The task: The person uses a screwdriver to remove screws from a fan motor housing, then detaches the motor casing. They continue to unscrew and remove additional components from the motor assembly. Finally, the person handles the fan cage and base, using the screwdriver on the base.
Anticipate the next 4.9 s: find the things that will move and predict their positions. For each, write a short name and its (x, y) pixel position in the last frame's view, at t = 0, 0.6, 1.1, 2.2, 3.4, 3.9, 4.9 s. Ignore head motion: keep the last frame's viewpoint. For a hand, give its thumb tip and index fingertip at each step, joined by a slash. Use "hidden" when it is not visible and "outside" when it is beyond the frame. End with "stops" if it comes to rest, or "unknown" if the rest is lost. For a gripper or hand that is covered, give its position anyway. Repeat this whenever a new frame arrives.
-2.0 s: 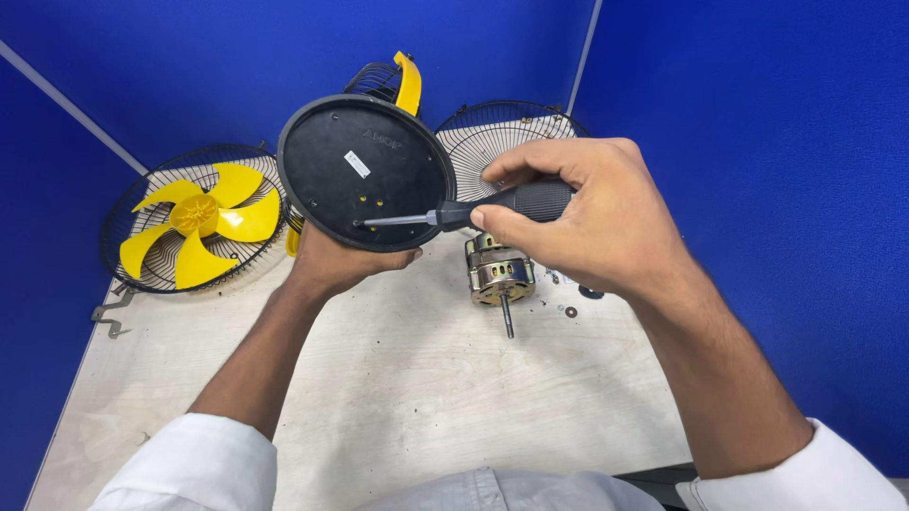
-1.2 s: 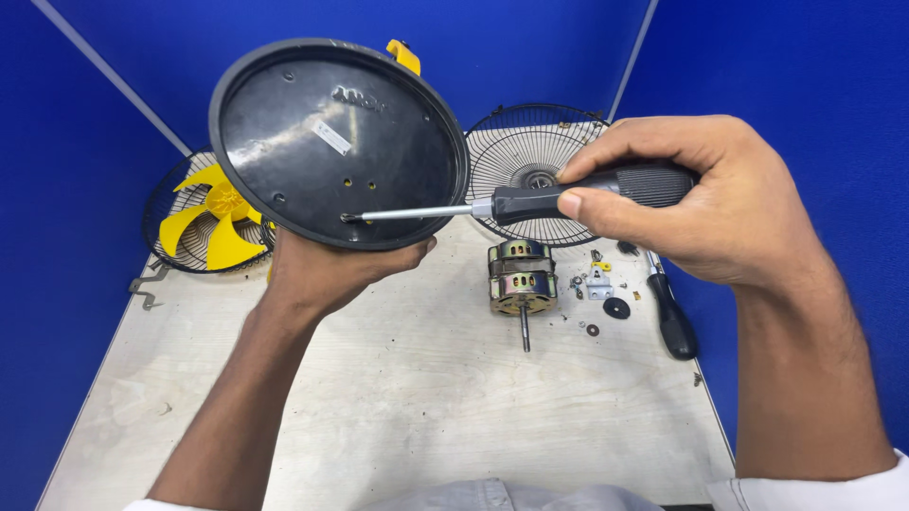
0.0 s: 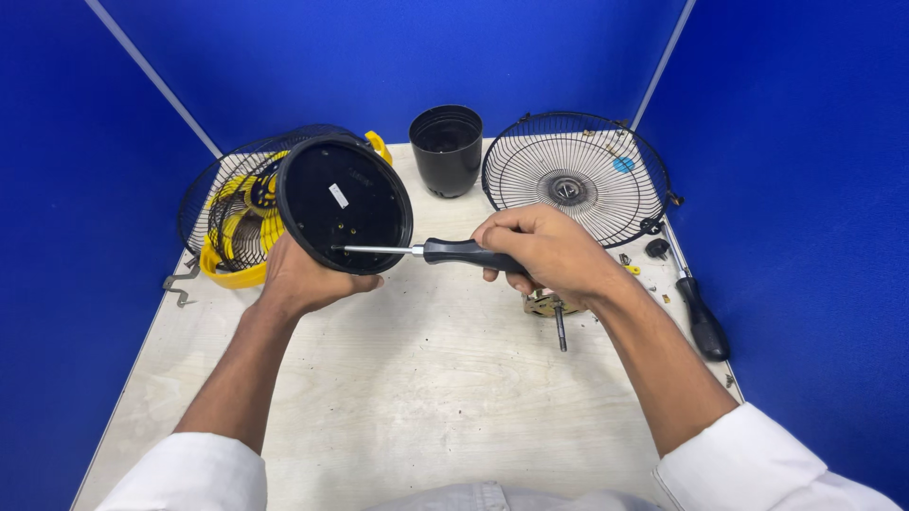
black round fan base with yellow arm and wire cage: (344, 204) (351, 212) (354, 215) (355, 217) (354, 220) (355, 222) (359, 227)
black-handled screwdriver: (443, 251) (433, 253) (442, 262) (444, 263) (438, 266) (440, 261) (441, 277)
left hand: (377, 288)/(364, 248) (375, 287)/(362, 254) (375, 285)/(361, 257) (372, 288)/(346, 230) stops
right hand: (486, 240)/(476, 254) (456, 276)/(449, 250) (477, 235)/(479, 273) (487, 239)/(487, 268) (481, 230)/(467, 247) (460, 282)/(464, 259) (464, 286)/(472, 284)

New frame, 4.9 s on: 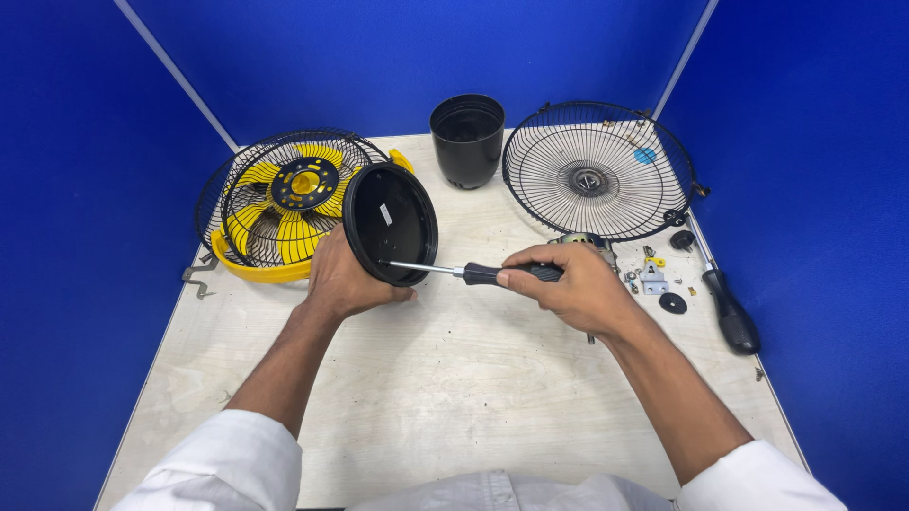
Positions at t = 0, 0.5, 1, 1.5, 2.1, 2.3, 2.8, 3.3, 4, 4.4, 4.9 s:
black-handled screwdriver: (479, 274) (482, 273) (477, 269) (480, 267) (481, 265) (479, 271) (477, 267) (476, 263) (477, 272) (484, 269) (485, 248)
right hand: (503, 283)/(508, 281) (535, 237)/(518, 272) (508, 258)/(508, 257) (508, 272)/(508, 270) (505, 281)/(510, 258) (524, 242)/(512, 266) (514, 247)/(507, 268) (515, 242)/(508, 255) (507, 267)/(512, 282) (526, 234)/(515, 265) (511, 247)/(516, 222)

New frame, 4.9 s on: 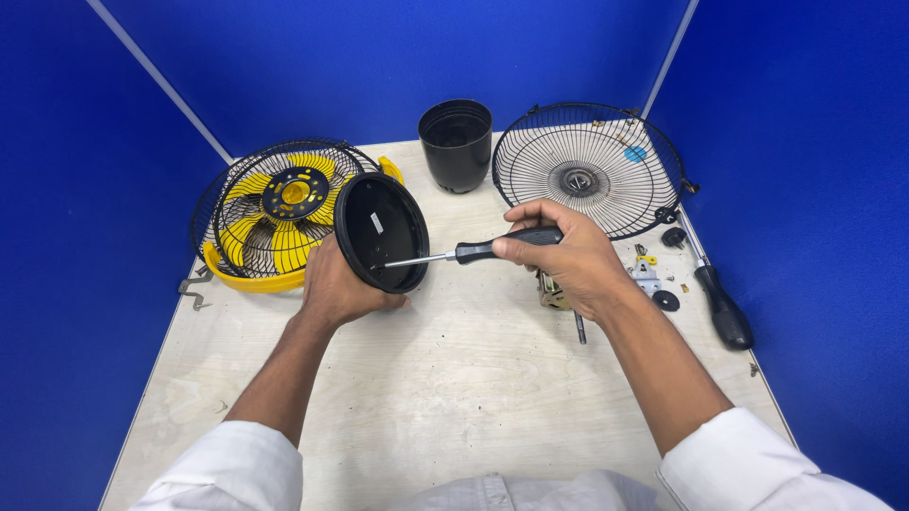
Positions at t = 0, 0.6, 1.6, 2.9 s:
black-handled screwdriver: (473, 251) (471, 258) (479, 263) (497, 273)
left hand: (403, 309)/(374, 243) (402, 305)/(381, 248) (409, 312)/(377, 236) (420, 305)/(397, 265)
right hand: (498, 249)/(503, 225) (504, 271)/(505, 241) (507, 279)/(508, 258) (532, 272)/(530, 254)

